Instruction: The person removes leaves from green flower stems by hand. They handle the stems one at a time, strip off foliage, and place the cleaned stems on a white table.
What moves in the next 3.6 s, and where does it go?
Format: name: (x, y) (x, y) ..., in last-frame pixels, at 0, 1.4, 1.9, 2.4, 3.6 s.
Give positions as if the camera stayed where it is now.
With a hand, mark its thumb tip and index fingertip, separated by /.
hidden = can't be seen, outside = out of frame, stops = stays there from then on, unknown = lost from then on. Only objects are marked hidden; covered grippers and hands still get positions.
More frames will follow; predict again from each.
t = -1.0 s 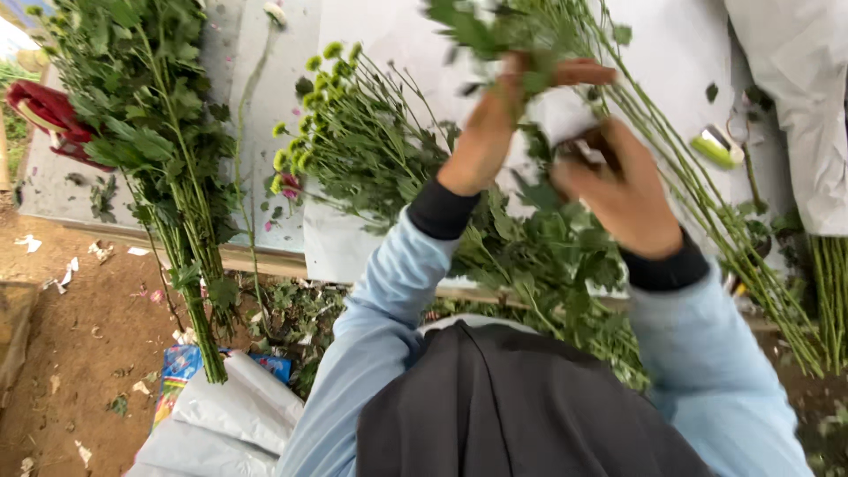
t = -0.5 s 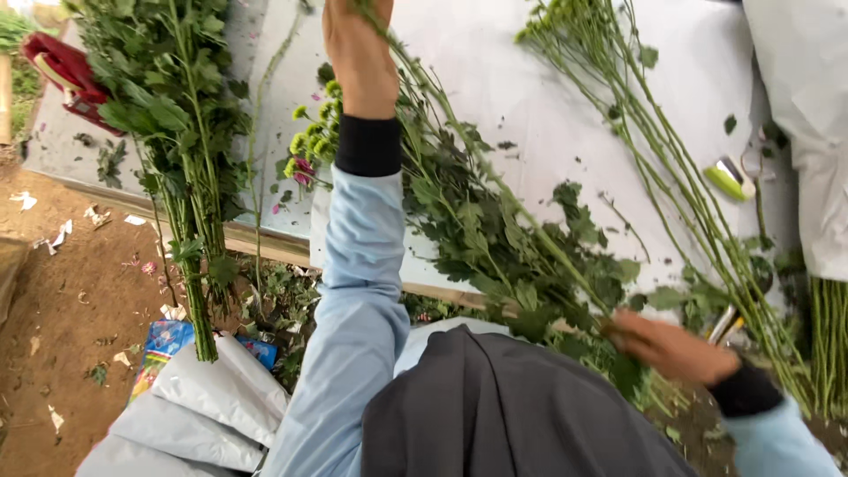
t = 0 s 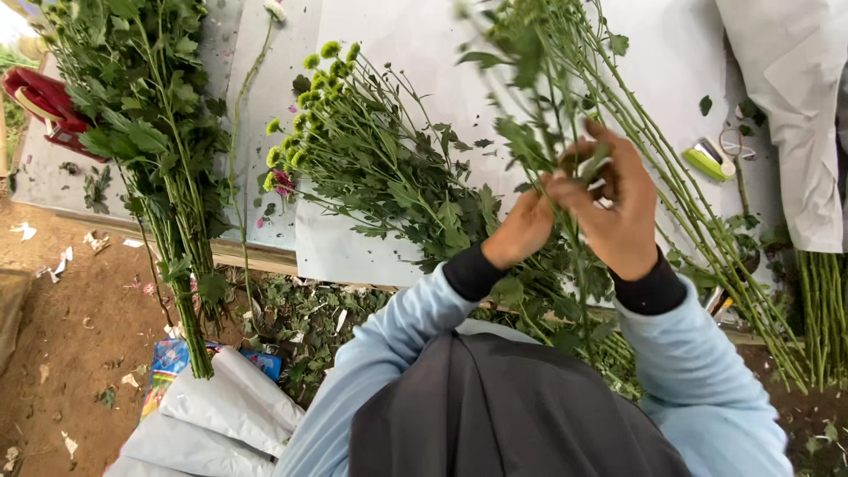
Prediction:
leafy green flower stem: (562, 186) (591, 183) (593, 181) (596, 188) (605, 164)
left hand: (564, 162)/(585, 201) (607, 241)/(592, 198) (604, 241)/(601, 192) (595, 247)/(605, 216) (545, 140)/(532, 113)
right hand: (571, 177)/(587, 133) (608, 132)/(623, 126) (640, 151)/(643, 153) (623, 147)/(625, 136) (618, 189)/(595, 177)

